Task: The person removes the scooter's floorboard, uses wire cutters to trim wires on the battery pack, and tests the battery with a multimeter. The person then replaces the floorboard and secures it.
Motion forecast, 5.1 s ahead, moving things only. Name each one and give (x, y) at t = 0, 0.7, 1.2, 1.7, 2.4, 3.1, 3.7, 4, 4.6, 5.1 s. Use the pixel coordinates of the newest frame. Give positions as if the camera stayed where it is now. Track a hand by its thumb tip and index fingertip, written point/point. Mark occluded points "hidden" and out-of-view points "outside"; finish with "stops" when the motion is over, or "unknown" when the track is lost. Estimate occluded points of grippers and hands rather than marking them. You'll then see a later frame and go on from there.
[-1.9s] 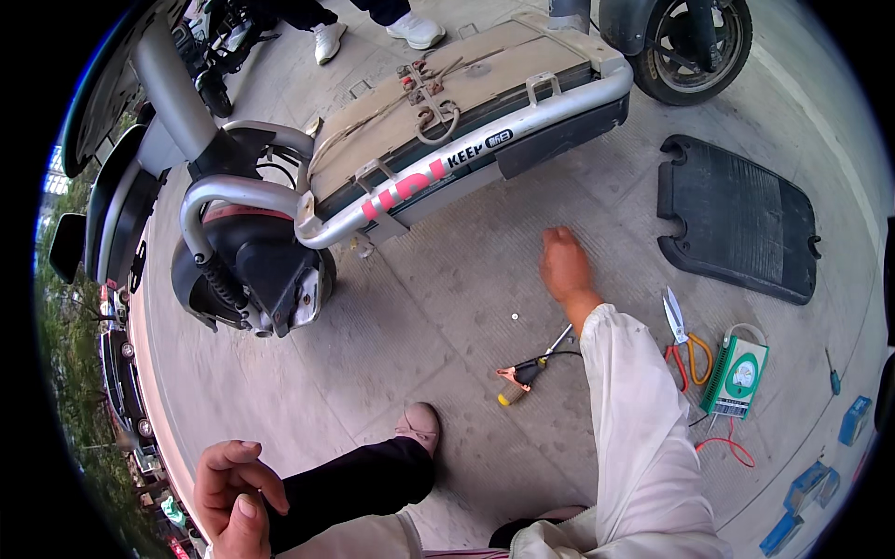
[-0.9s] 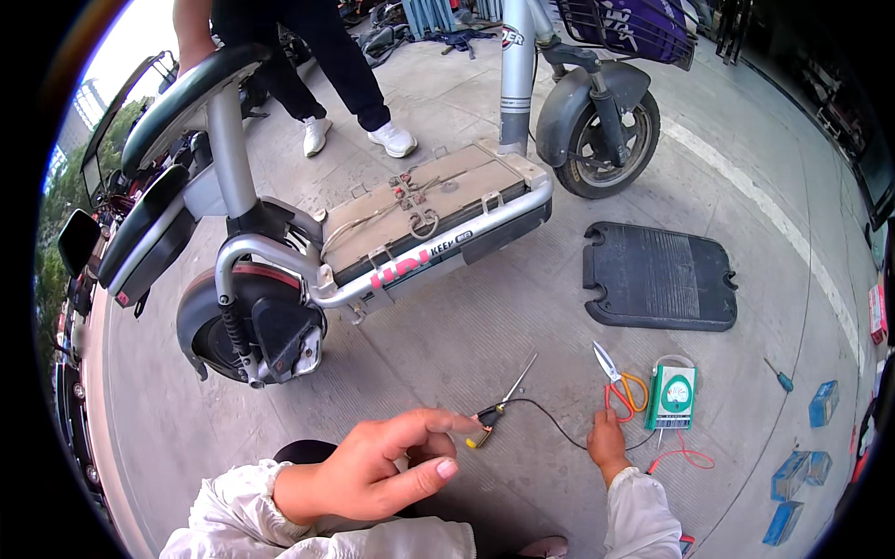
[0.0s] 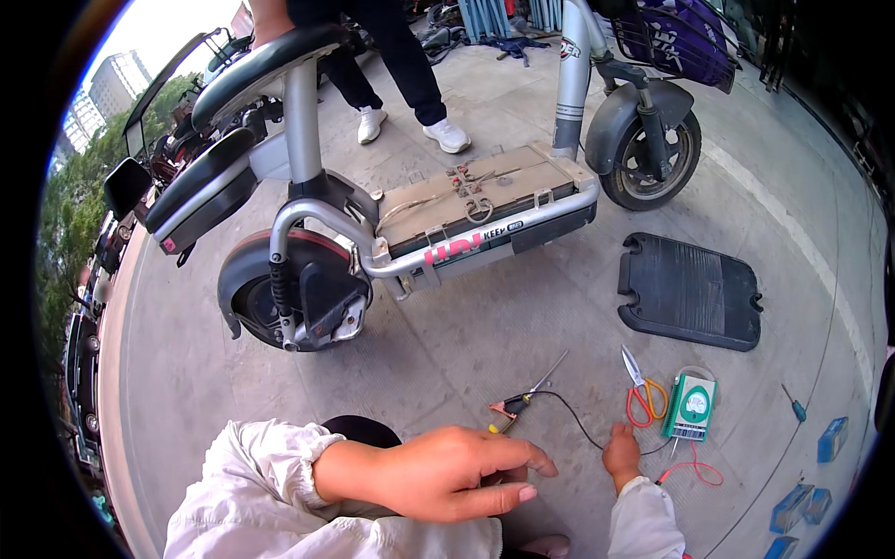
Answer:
black plastic scooter floorboard: (691, 291) (691, 291) (691, 291) (691, 291) (691, 291) (691, 291) (686, 294) (686, 295) (657, 230) (480, 138)
left hand: (525, 497)/(544, 475) (521, 510)/(541, 486) (509, 505)/(531, 483) (496, 498)/(518, 475) (531, 367)/(541, 354) (423, 355)/(425, 359) (618, 321)/(605, 309) (650, 307)/(629, 319) (597, 245)/(562, 258) (373, 211)/(382, 228)
right hand: (612, 444)/(615, 431) (611, 449)/(611, 440) (612, 450)/(612, 440) (614, 440)/(616, 430) (699, 392)/(707, 385) (739, 356)/(748, 364) (752, 332)/(754, 354) (765, 329)/(754, 344) (802, 326)/(789, 319) (705, 85)/(678, 88)

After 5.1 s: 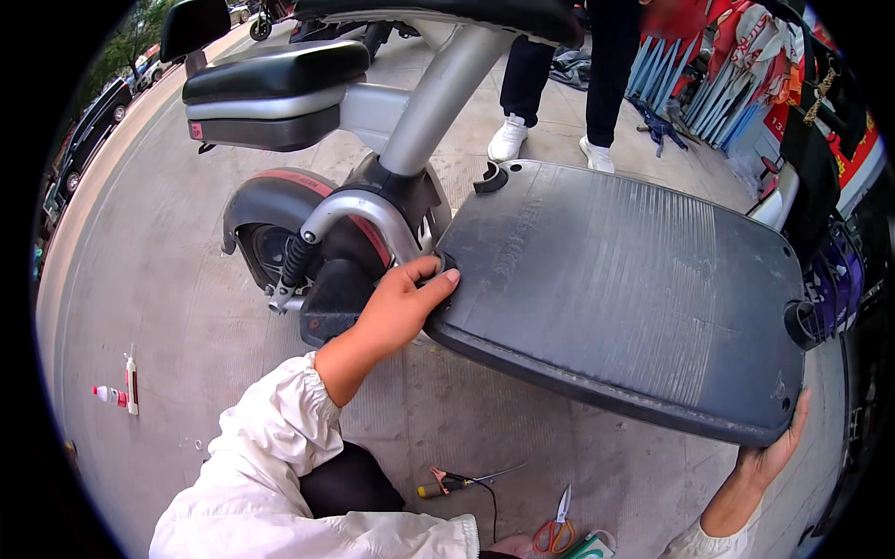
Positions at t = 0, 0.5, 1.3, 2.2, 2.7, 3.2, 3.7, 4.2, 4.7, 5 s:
black plastic scooter floorboard: (622, 291) (594, 256) (589, 264) (605, 272) (605, 293) (578, 318) (562, 304) stops
left hand: (459, 274)/(454, 294) (425, 277)/(430, 264) (418, 271)/(420, 265) (621, 342)/(649, 279) (618, 344)/(668, 299) (637, 336)/(637, 300) (552, 294)/(552, 261) (542, 290)/(543, 259) stops
right hand: (807, 396)/(789, 373) (776, 289)/(757, 276) (737, 283)/(717, 284) (710, 307)/(693, 316) (705, 337)/(686, 331) (703, 365)/(691, 360) (540, 493)/(541, 494) (485, 522)/(493, 517) (513, 535)/(518, 526) (515, 537)/(516, 528)

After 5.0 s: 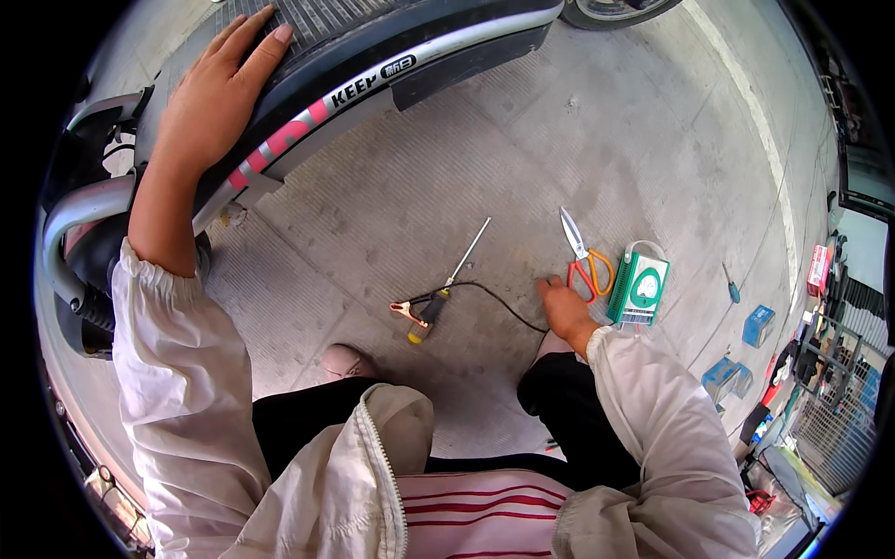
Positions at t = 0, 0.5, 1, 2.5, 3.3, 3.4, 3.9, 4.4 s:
screwdriver with black and yellow handle: (441, 296) (441, 296) (441, 296) (441, 296) (507, 163) (533, 154) (508, 155) (443, 169)
copper test clamp with black cable: (410, 307) (410, 307) (410, 307) (410, 307) (497, 211) (515, 212) (500, 213) (461, 224)
small silver screw: hidden hidden hidden hidden hidden (468, 174) (458, 163) (413, 195)
left hand: (272, 38)/(260, 9) (265, 52)/(252, 25) (263, 68)/(251, 33) (241, 81)/(235, 51) (400, 155)/(403, 119) (466, 163)/(465, 156) (445, 158)/(454, 164) (399, 188)/(411, 183)
right hand: (550, 302)/(544, 290) (542, 190)/(543, 180) (569, 122)/(561, 99) (457, 260)/(456, 255) (493, 184)/(478, 174) (501, 179)/(481, 172) (469, 177)/(465, 147) (445, 197)/(434, 163)

